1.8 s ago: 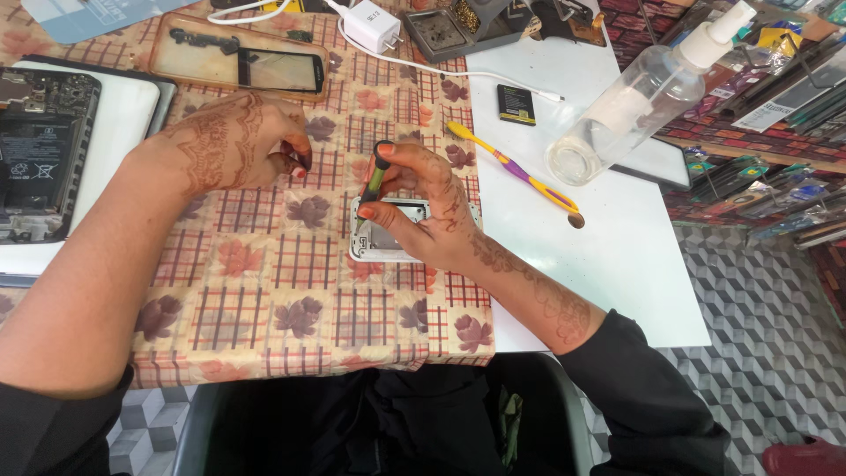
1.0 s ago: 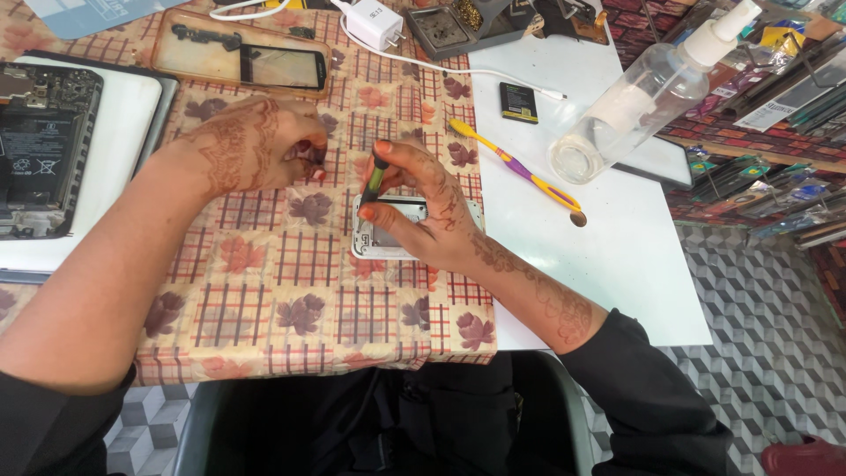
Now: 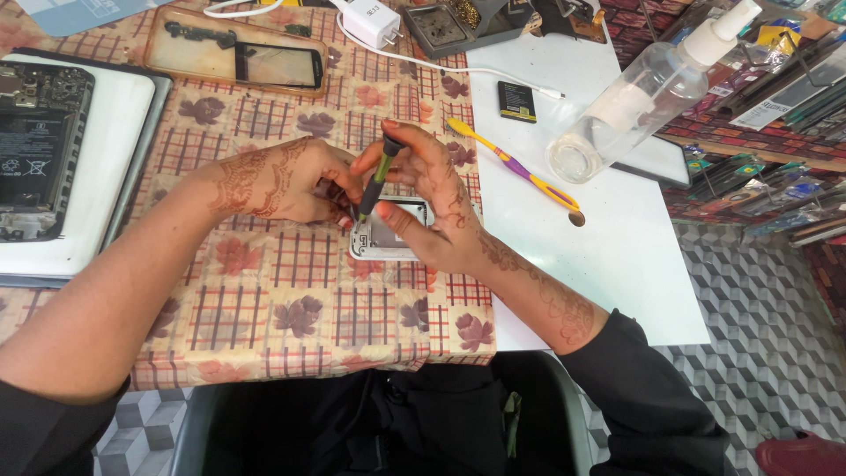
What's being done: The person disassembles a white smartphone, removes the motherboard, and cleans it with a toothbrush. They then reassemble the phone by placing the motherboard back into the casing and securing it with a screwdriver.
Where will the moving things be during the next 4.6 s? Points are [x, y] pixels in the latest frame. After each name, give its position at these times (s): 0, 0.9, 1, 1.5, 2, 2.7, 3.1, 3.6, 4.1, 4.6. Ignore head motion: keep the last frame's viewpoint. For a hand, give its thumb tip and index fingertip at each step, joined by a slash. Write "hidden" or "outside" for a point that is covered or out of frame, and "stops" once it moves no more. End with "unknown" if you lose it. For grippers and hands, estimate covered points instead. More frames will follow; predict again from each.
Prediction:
green and black screwdriver: [378, 178] [374, 180] [374, 179] [370, 180] [372, 181] [376, 184] [380, 183] [378, 193] stops
left hand: [338, 224]/[361, 215] [341, 235]/[350, 221] [340, 232]/[352, 221] [351, 240]/[359, 223] [344, 236]/[353, 219] [339, 234]/[358, 221] [346, 238]/[351, 224] [286, 172]/[299, 160] [281, 170]/[300, 161] [279, 164]/[300, 160]
right hand: [375, 211]/[392, 137] [365, 208]/[381, 129] [376, 200]/[390, 131] [371, 218]/[379, 150] [370, 209]/[384, 139] [378, 205]/[384, 149] [381, 204]/[396, 141] [377, 219]/[385, 155] [373, 224]/[375, 159] [380, 217]/[386, 158]

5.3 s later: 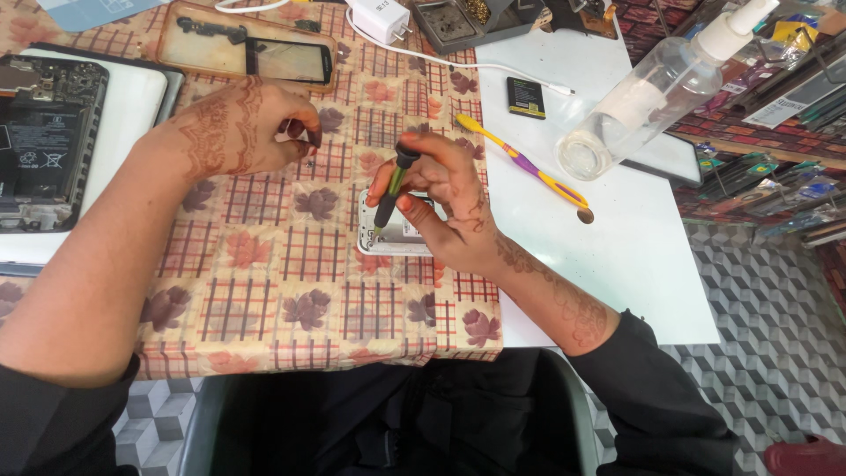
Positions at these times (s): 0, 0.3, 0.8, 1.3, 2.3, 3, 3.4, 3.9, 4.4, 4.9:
green and black screwdriver: [393, 190] [395, 193] [392, 197] [391, 194] [401, 188] [400, 190] [387, 203] stops
left hand: [300, 155]/[307, 136] [308, 157]/[311, 137] [306, 162]/[313, 142] [300, 159]/[309, 137] [361, 247]/[368, 235] [360, 249]/[368, 232] [363, 247]/[371, 233] [353, 253]/[367, 231] [358, 251]/[368, 235] [365, 254]/[374, 236]
right hand: [391, 205]/[400, 139] [385, 218]/[408, 150] [390, 218]/[410, 158] [390, 222]/[403, 154] [402, 208]/[421, 136] [399, 211]/[414, 142] [385, 229]/[394, 167] [392, 221]/[396, 162] [385, 247]/[393, 195] [379, 239]/[387, 191]

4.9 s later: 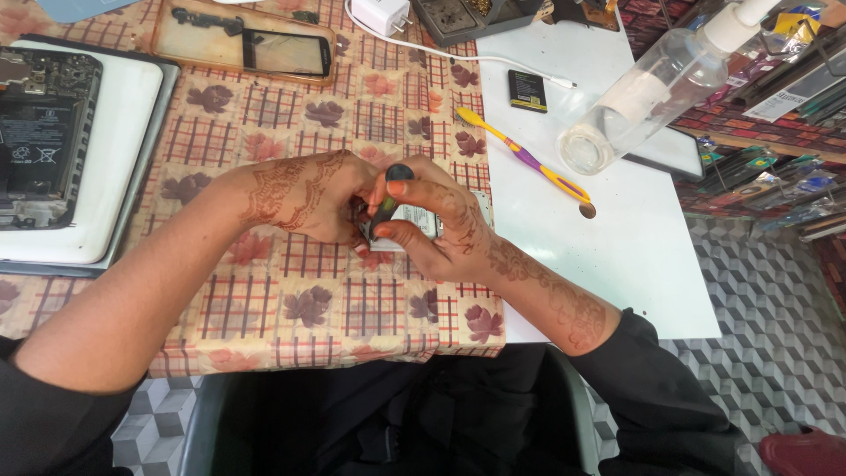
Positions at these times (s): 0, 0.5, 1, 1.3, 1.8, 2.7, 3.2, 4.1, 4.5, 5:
green and black screwdriver: [389, 202] [446, 147] [441, 148] [441, 149] [432, 151] [432, 149] [454, 130] [460, 150] stops
left hand: [364, 249]/[373, 232] [365, 246]/[378, 233] [361, 239]/[374, 230] [367, 236]/[368, 229] [287, 147]/[311, 124] [336, 170]/[337, 137] [379, 269]/[402, 194] [389, 217]/[400, 183] stops
right hand: [378, 234]/[386, 186] [437, 176]/[492, 109] [434, 173]/[484, 108] [430, 174]/[480, 108] [424, 172]/[467, 108] [421, 169]/[465, 103] [462, 151]/[457, 111] [404, 218]/[408, 178] [404, 229]/[408, 178] [403, 230]/[411, 178]

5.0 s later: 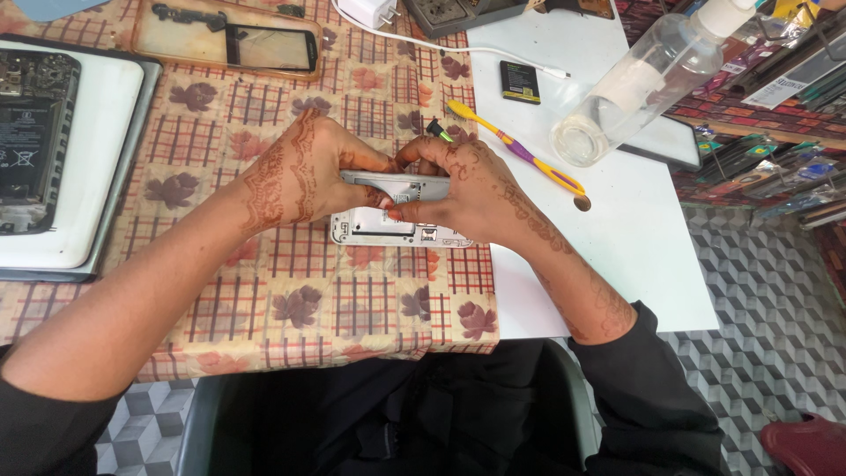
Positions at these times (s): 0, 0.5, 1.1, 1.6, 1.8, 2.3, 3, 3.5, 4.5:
white smartphone casing: [400, 210] [410, 106] [382, 113] [388, 139] [388, 140] [389, 140] [399, 149] [406, 152] [328, 152]
black phone body with screen: hidden hidden hidden hidden hidden hidden [414, 123] [429, 136] [407, 206]
left hand: [381, 207]/[396, 173] [364, 123]/[348, 100] [388, 129]/[315, 24] [385, 146]/[344, 71] [387, 144]/[343, 70] [384, 143]/[342, 74] [382, 158]/[347, 76] [382, 157]/[343, 80] [306, 156]/[320, 56]
right hand: [394, 221]/[402, 168] [404, 144]/[479, 57] [419, 132]/[412, 100] [400, 159]/[408, 132] [401, 153]/[410, 129] [406, 151]/[417, 132] [411, 143]/[418, 120] [413, 156]/[414, 123] [383, 177]/[387, 143]

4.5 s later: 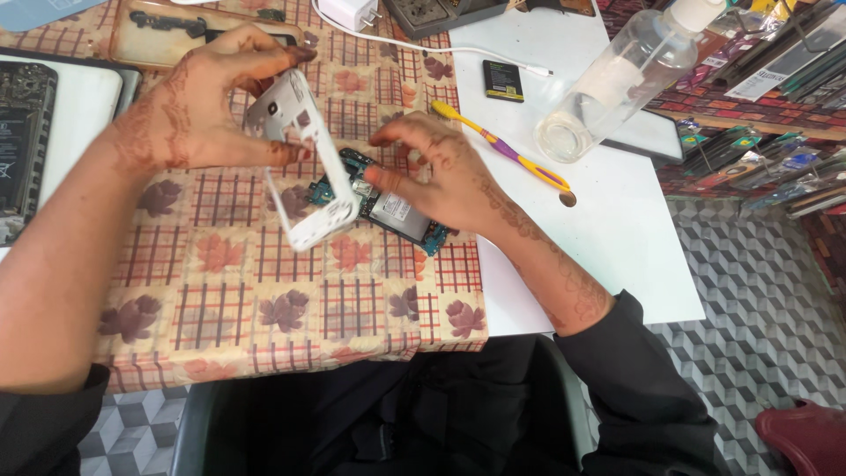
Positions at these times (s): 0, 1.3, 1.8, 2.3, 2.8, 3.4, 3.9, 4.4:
white smartphone casing: [301, 159] [205, 204] [196, 197] stops
black phone body with screen: [394, 209] [397, 215] [399, 214] [382, 205] [372, 125] [368, 114] stops
teal motherboard: [346, 182] [346, 182] [361, 175] [326, 141] [323, 129] [381, 233] [383, 233] [384, 227]
yellow and purple toothbrush: [502, 147] [455, 96] [437, 148] [447, 164] [457, 152] [446, 77] [425, 113] [440, 195]
left hand: [288, 162]/[299, 61] [225, 205]/[236, 109] [355, 216]/[357, 159] [316, 177]/[322, 111] [308, 166]/[316, 96] [371, 230]/[383, 181] [366, 215]/[372, 160] [359, 249]/[377, 166]
right hand: [366, 181]/[369, 147] [466, 117]/[457, 77] [423, 229]/[405, 149] [413, 243]/[402, 173] [391, 162]/[408, 130] [451, 115]/[445, 82] [436, 137]/[419, 85] [449, 214]/[430, 191]

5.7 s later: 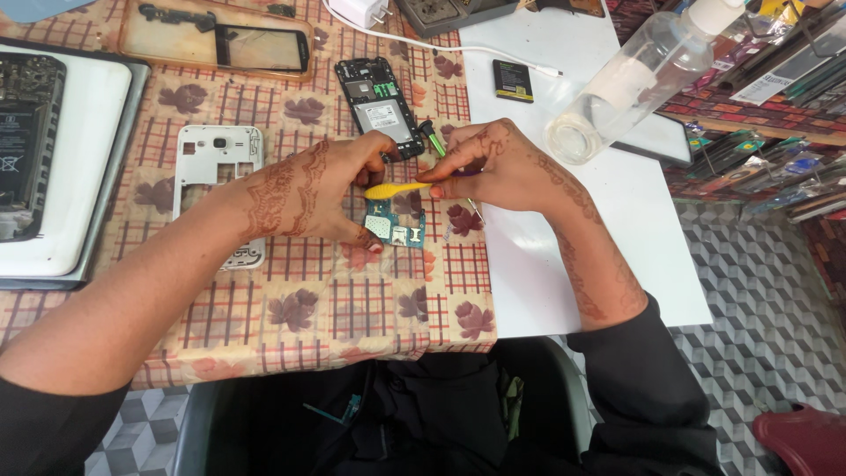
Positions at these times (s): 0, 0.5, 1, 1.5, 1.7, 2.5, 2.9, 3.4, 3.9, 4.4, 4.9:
yellow and purple toothbrush: [434, 184] [424, 188] [431, 194] [456, 199] [429, 202] [424, 200] [452, 203] [445, 211] [444, 214] [432, 217] [426, 202]
left hand: [374, 249]/[392, 157] [377, 253]/[389, 148] [376, 253]/[389, 150] [375, 250]/[389, 156] [376, 250]/[390, 159] [375, 251]/[380, 193] [366, 214]/[382, 197] [364, 209]/[380, 196] stops
right hand: [436, 199]/[422, 178] [426, 203]/[418, 186] [431, 210]/[418, 193] [458, 211]/[447, 197] [430, 216]/[417, 199] [428, 213]/[417, 197] [454, 215]/[440, 199] [451, 223]/[438, 208] [451, 226]/[437, 212] [435, 232]/[423, 215] [430, 215]/[416, 199]

